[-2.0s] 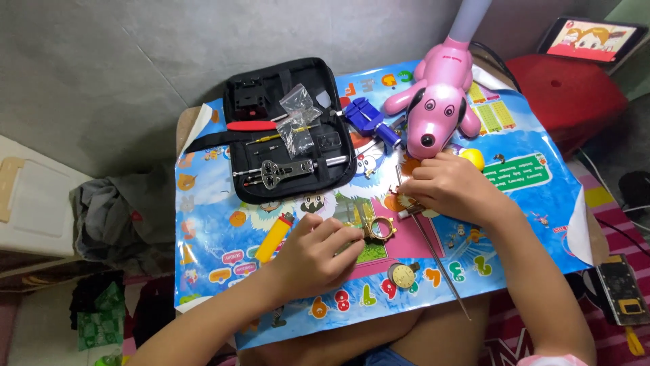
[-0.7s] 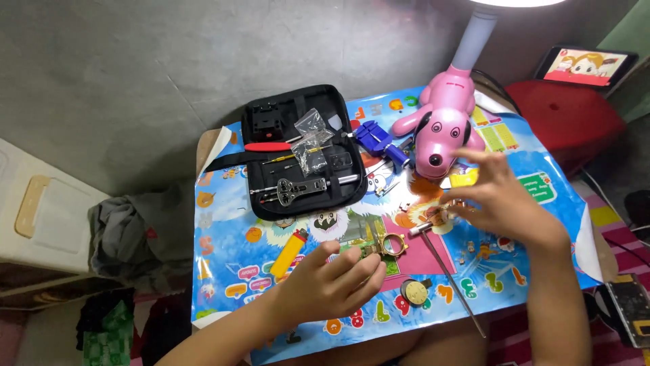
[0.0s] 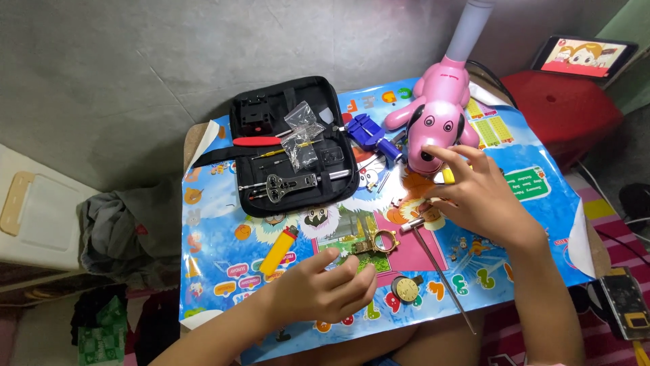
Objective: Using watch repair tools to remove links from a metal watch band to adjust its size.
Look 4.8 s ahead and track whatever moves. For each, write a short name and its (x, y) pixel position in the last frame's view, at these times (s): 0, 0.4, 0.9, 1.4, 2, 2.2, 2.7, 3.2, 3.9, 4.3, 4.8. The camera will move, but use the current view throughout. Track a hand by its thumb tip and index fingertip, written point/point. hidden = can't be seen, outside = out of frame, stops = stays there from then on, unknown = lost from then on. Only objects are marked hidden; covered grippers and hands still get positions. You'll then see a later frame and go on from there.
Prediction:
gold watch case with metal band: (378, 243) (378, 243) (378, 243) (378, 243) (378, 243) (378, 243) hidden hidden (361, 258) (360, 258) (354, 260)
left hand: (364, 272)/(371, 276) (360, 268)/(372, 274) (363, 270)/(371, 259) (357, 261)/(363, 243) (341, 235)/(346, 232) (345, 244)/(348, 241) (347, 253)/(350, 247) (350, 246)/(355, 242) (360, 269)/(351, 249) (355, 272)/(348, 249) (353, 272)/(348, 250)
right hand: (433, 209)/(427, 199) (440, 199)/(439, 198) (443, 207)/(443, 203) (371, 247)/(369, 255) (373, 225)/(364, 220) (363, 250)/(357, 232) (365, 255)/(359, 244) (361, 246)/(355, 245) (372, 233)/(375, 236) (389, 249)/(397, 253) (375, 249)/(380, 249)

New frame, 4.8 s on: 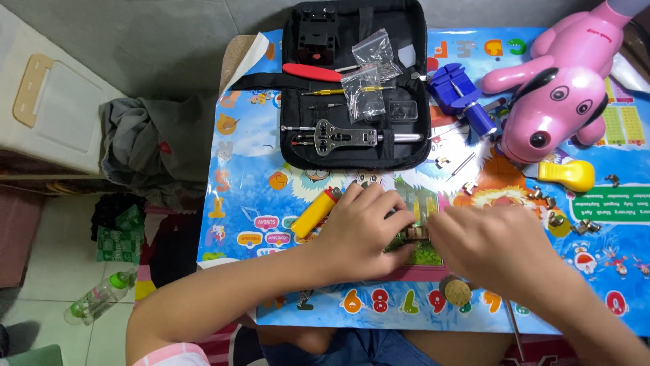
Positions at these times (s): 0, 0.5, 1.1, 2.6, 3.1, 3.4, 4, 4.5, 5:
gold watch case with metal band: (417, 234) (439, 243) (431, 241) (442, 241) (463, 244) (492, 250) (463, 236) stops
left hand: (411, 246)/(410, 220) (410, 246)/(411, 224) (419, 248)/(415, 222) (433, 241)/(427, 233) (456, 253)/(459, 235) (449, 237)/(455, 232) (444, 237)/(456, 218) (443, 235)/(447, 216) (441, 237)/(444, 214)
right hand: (442, 226)/(451, 229) (448, 272)/(446, 264) (492, 261)/(490, 267) (456, 184)/(451, 187) (497, 189)/(486, 186) (562, 195)/(549, 188) (508, 193)/(506, 192) (541, 176)/(533, 172) (524, 179)/(528, 179)

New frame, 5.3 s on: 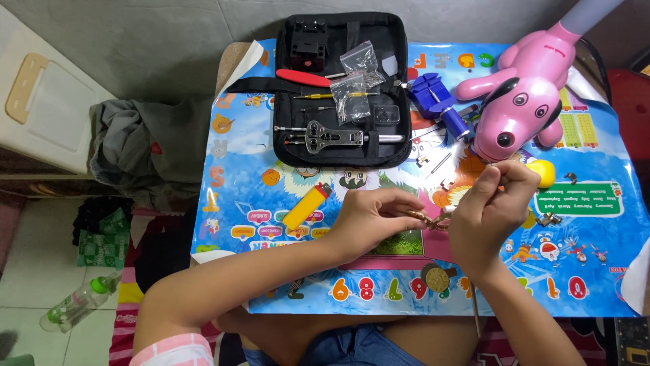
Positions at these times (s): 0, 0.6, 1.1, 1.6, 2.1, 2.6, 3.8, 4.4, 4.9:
gold watch case with metal band: (435, 221) (434, 224) (436, 228) (434, 229) (432, 239) (427, 245) (422, 249) (416, 245) (424, 242)
left hand: (419, 226)/(424, 207) (419, 233)/(424, 215) (425, 237)/(429, 217) (420, 240)/(423, 225) (416, 247)/(396, 231) (420, 256)/(398, 234) (418, 259)/(398, 239) (417, 257)/(399, 238) (418, 255)/(387, 228)
right hand: (492, 168)/(495, 168) (485, 163)/(488, 165) (486, 170)/(479, 165) (479, 175)/(486, 179) (451, 235)/(452, 233) (438, 252)/(439, 246) (435, 258)/(433, 249) (427, 255)/(417, 244) (437, 246)/(427, 239)

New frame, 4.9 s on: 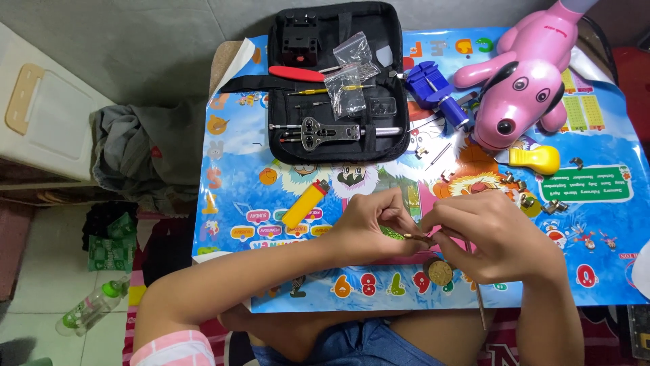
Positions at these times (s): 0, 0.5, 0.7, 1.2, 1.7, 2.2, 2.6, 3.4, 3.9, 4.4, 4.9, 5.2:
gold watch case with metal band: (427, 237) (439, 227) (435, 226) (431, 225) (431, 221) (428, 213) (422, 208) stops
left hand: (421, 250)/(388, 223) (417, 242)/(387, 212) (417, 239)/(389, 214) (415, 237)/(379, 215) (414, 234)/(378, 213) (408, 222)/(380, 200) (407, 211)/(368, 199) (406, 196)/(386, 199) (402, 194)/(386, 198) (401, 206)/(389, 198) stops
right hand: (440, 241)/(430, 234) (445, 249)/(427, 197) (435, 243)/(434, 229) (433, 234)/(430, 225) (432, 236)/(429, 227) (426, 237)/(413, 203) (407, 220)/(403, 195) (415, 209)/(411, 194) (414, 207)/(409, 190) (415, 207)/(410, 192) stops

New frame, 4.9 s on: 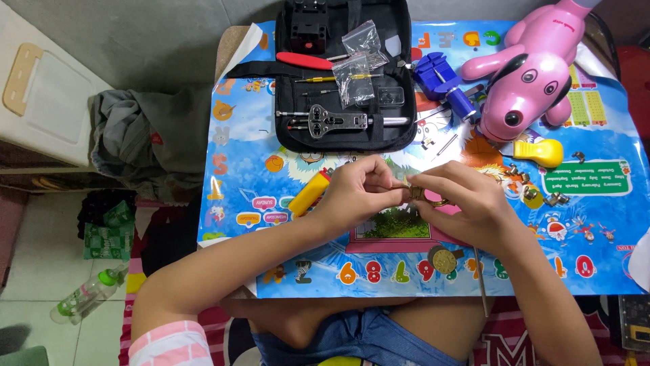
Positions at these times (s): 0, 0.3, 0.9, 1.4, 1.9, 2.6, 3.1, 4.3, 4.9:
gold watch case with metal band: (427, 195) (425, 196) (425, 198) (428, 201) (431, 202) (437, 204) (439, 210) (427, 210) (417, 208)
left hand: (408, 196)/(392, 189) (405, 196)/(389, 189) (402, 193)/(389, 189) (406, 197)/(389, 192) (409, 199)/(394, 191) (405, 196)/(391, 195) (406, 203)/(383, 202) (400, 208)/(397, 206) (395, 212)/(398, 200)
right hand: (420, 196)/(411, 180) (418, 198)/(410, 183) (413, 200)/(409, 186) (412, 203)/(406, 186) (413, 205)/(408, 185) (425, 209)/(425, 189) (426, 212)/(421, 198) (479, 291)/(490, 283) (491, 308)/(499, 294)

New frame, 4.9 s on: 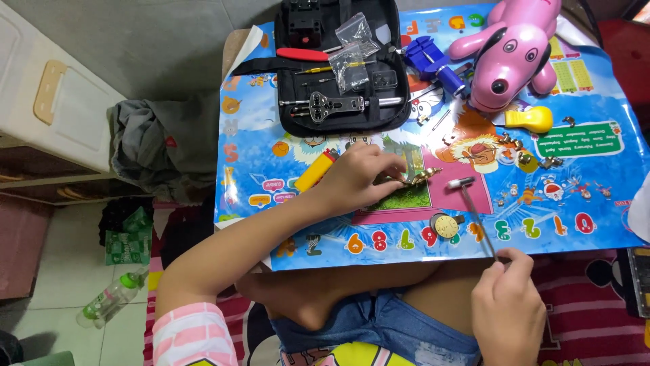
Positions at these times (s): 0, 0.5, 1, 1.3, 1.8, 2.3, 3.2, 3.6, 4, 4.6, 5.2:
small metal watchmaker's hammer: (479, 228) (424, 227) (427, 222) (428, 221) (429, 222) (431, 220) (545, 120) (634, 43) (605, 38) (546, 119) (534, 108)
left hand: (400, 184)/(401, 172) (397, 184)/(393, 167) (400, 188)/(393, 170) (402, 184)/(391, 170) (400, 183)/(390, 169) (401, 183)/(389, 170) (400, 183)/(392, 168) (398, 182)/(390, 168) (396, 185)/(388, 168) (395, 185)/(388, 171) (401, 185)/(397, 168)
right hand: (499, 272)/(507, 259) (445, 263)/(436, 263) (448, 254)/(449, 253) (452, 255)/(452, 257) (452, 255)/(450, 258) (450, 254)/(450, 256) (558, 185)/(556, 187) (612, 96)/(602, 106) (583, 116)/(582, 121) (562, 171)/(561, 173) (551, 145)/(554, 154)

